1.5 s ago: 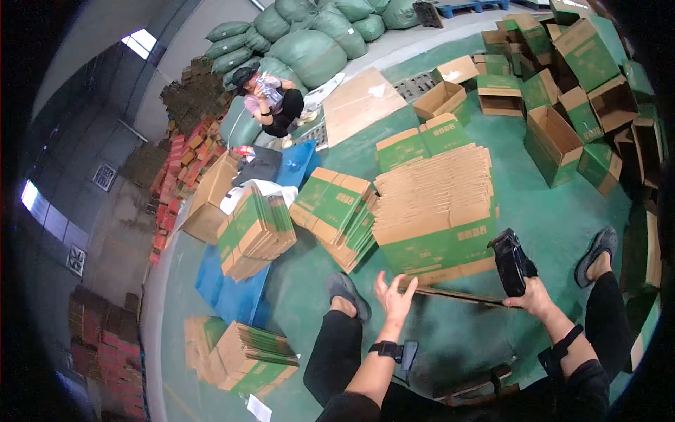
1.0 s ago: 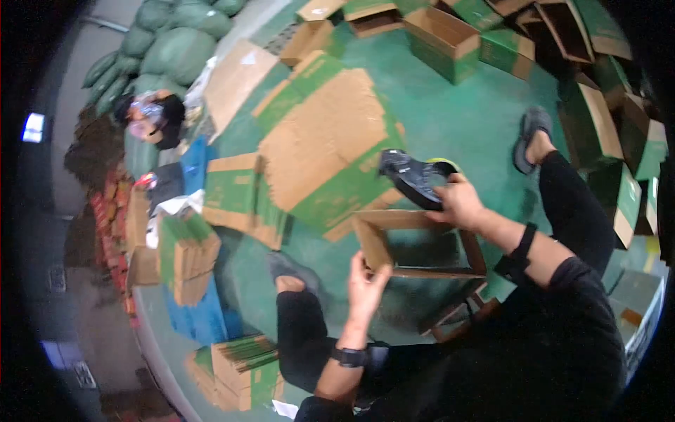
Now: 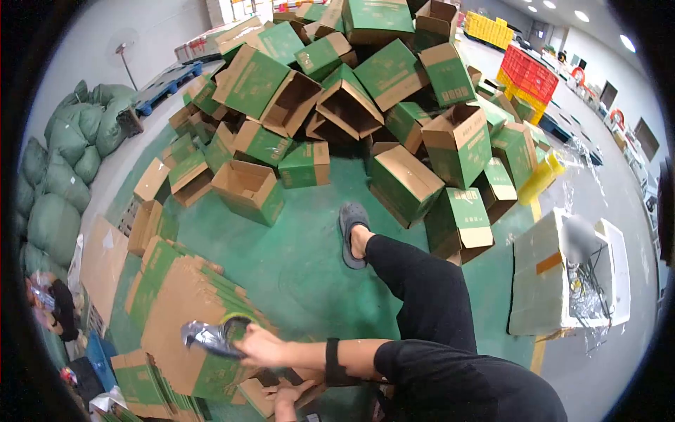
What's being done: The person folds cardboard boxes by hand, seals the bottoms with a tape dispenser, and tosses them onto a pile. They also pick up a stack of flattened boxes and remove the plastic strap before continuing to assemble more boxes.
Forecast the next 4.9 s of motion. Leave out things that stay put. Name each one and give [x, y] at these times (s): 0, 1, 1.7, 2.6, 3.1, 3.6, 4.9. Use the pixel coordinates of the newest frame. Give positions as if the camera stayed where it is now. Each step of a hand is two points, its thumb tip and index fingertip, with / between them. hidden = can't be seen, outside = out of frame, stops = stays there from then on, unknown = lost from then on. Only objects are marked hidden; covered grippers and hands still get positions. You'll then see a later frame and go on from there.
black tape dispenser with yellow tape roll: [219, 337] [269, 356] [215, 405] [326, 355] [350, 360] [328, 243] [286, 348]
green and brown cardboard box: [280, 390] [272, 383] [273, 386] [285, 376] [290, 380] hidden hidden
left hand: [313, 384]/[276, 379] [258, 386]/[238, 381] [298, 399]/[273, 385] [251, 369]/[232, 374] [251, 367]/[237, 369] [130, 156]/[104, 129] [277, 397]/[269, 392]
right hand: [248, 366]/[245, 352] [274, 369]/[267, 363] [207, 409]/[196, 396] [348, 351]/[331, 347] [315, 362]/[334, 352] [363, 217]/[346, 217] [315, 382]/[313, 352]

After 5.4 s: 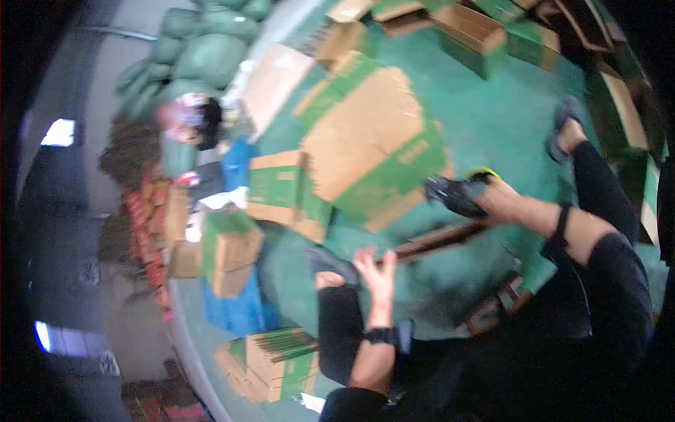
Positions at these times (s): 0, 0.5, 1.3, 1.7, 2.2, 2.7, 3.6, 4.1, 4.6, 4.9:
black tape dispenser with yellow tape roll: [462, 194] [436, 172] [438, 205] [469, 192] [479, 202] [472, 182] [438, 246] [391, 198] [360, 247] [375, 244]
green and brown cardboard box: [438, 242] [446, 242] [435, 241] [445, 238] [440, 238] [439, 243] [442, 233] [435, 228] [423, 237] [425, 246]
left hand: [393, 254]/[375, 247] [411, 243]/[391, 234] unknown
right hand: [481, 222]/[483, 204] [451, 221]/[450, 198] [457, 233]/[449, 217] [453, 222]/[451, 197] [445, 227]/[442, 206] [437, 214]/[434, 198] [436, 237]/[430, 228] [429, 215]/[404, 199] [340, 248]/[343, 235] [353, 246]/[357, 236]

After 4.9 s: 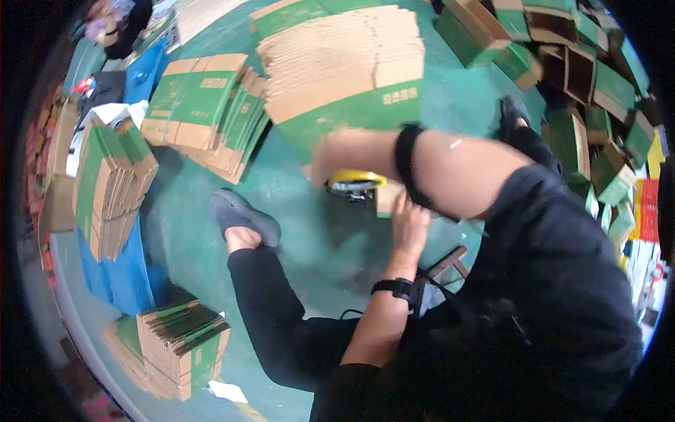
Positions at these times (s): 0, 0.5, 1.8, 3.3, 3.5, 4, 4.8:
black tape dispenser with yellow tape roll: [355, 188] [498, 194] [616, 128] [452, 156] [459, 131] [448, 121] [449, 155]
green and brown cardboard box: [406, 202] [445, 186] hidden hidden hidden hidden hidden
green and brown cardboard box: hidden hidden hidden [416, 185] [419, 170] [412, 173] [433, 175]
left hand: [433, 213]/[427, 193] [426, 182]/[408, 168] unknown
right hand: [325, 186]/[325, 174] [521, 205]/[510, 189] [624, 151]/[615, 135] [466, 207]/[465, 175] [466, 182]/[463, 155] [460, 163]/[464, 146] [458, 179]/[456, 156]

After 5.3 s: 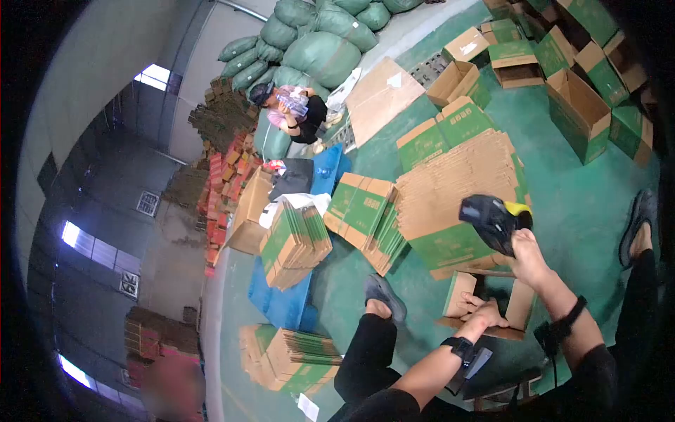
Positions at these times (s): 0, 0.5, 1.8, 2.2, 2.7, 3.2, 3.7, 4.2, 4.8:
black tape dispenser with yellow tape roll: [496, 222] [516, 258] [416, 280] [432, 290] [553, 317] [548, 340] hidden [641, 240] [528, 259]
green and brown cardboard box: [488, 304] [491, 300] [475, 299] [489, 301] [499, 300] [493, 307] hidden hidden hidden
green and brown cardboard box: hidden hidden hidden hidden hidden hidden hidden [468, 228] [478, 318]
left hand: [504, 329]/[496, 302] [460, 292]/[446, 278] [484, 327]/[483, 301] [484, 327]/[484, 303] [477, 270]/[457, 262] [480, 268]/[459, 260] unknown
right hand: [507, 265]/[507, 251] [512, 289]/[512, 275] [399, 278]/[406, 266] [421, 286]/[429, 276] [570, 332]/[565, 316] [531, 316]/[538, 318] unknown

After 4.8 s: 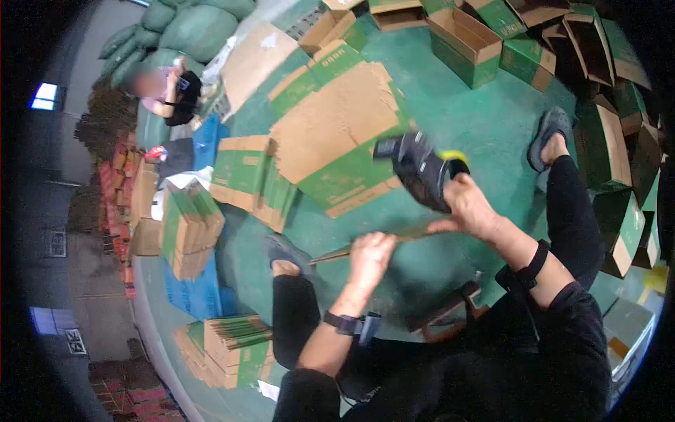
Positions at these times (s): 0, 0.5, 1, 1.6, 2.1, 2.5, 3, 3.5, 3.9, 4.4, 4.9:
black tape dispenser with yellow tape roll: [422, 169] [429, 186] [390, 167] [388, 197] [402, 206] [394, 217] [356, 206] [311, 240] [328, 237] [491, 244] [469, 257]
green and brown cardboard box: [385, 243] [383, 233] [397, 237] [408, 238] [391, 246] [393, 238] [399, 239] [395, 237] [414, 235] [409, 237] [418, 238]
left hand: [391, 247]/[392, 239] [337, 229]/[323, 219] [349, 234]/[343, 226] [423, 258]/[400, 232] [364, 260]/[353, 248] [362, 222]/[346, 214] [404, 270]/[392, 241] [402, 265]/[392, 240] [406, 266]/[398, 243] [377, 209]/[356, 204] [373, 195]/[354, 194]
right hand: [435, 232]/[445, 200] [430, 233]/[445, 212] [404, 212]/[416, 196] [412, 222]/[410, 211] [412, 235]/[405, 218] [391, 230]/[385, 217] [388, 226]/[370, 213] [293, 244]/[296, 231] [312, 232]/[318, 226] [503, 255]/[494, 241] [442, 238]/[460, 241]

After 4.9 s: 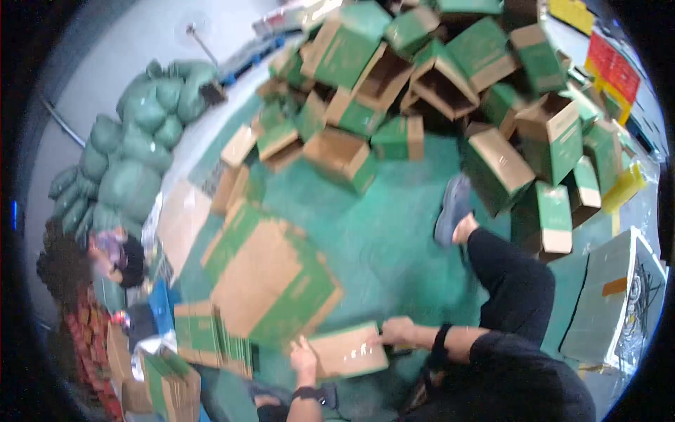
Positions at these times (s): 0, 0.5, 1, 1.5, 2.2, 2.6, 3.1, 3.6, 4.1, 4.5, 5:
black tape dispenser with yellow tape roll: [401, 344] [432, 250] [364, 259] [332, 302] [332, 329] [307, 293] [300, 325] [317, 327] [328, 337] [278, 330] [274, 372]
green and brown cardboard box: [344, 352] outside hidden hidden hidden hidden hidden hidden hidden hidden hidden
green and brown cardboard box: hidden hidden [288, 302] [331, 356] [335, 363] [327, 348] [332, 351] [330, 356] [328, 348] [325, 351] [314, 368]
left hand: [303, 331]/[291, 334] [266, 154]/[241, 123] [274, 305]/[247, 285] [331, 361]/[328, 357] [299, 379]/[287, 376] [295, 355]/[290, 354] [351, 352]/[327, 343] [298, 368]/[287, 360] [302, 346]/[288, 343] [343, 370]/[325, 352] [336, 365]/[320, 353]
right hand: [367, 343]/[391, 335] [471, 223]/[445, 204] [390, 261]/[374, 267] [359, 339]/[360, 315] [364, 341]/[358, 326] [322, 327]/[326, 307] [324, 329]/[316, 321] [335, 341]/[329, 331] [328, 344]/[315, 338] [310, 343]/[291, 335] [258, 375]/[261, 365]

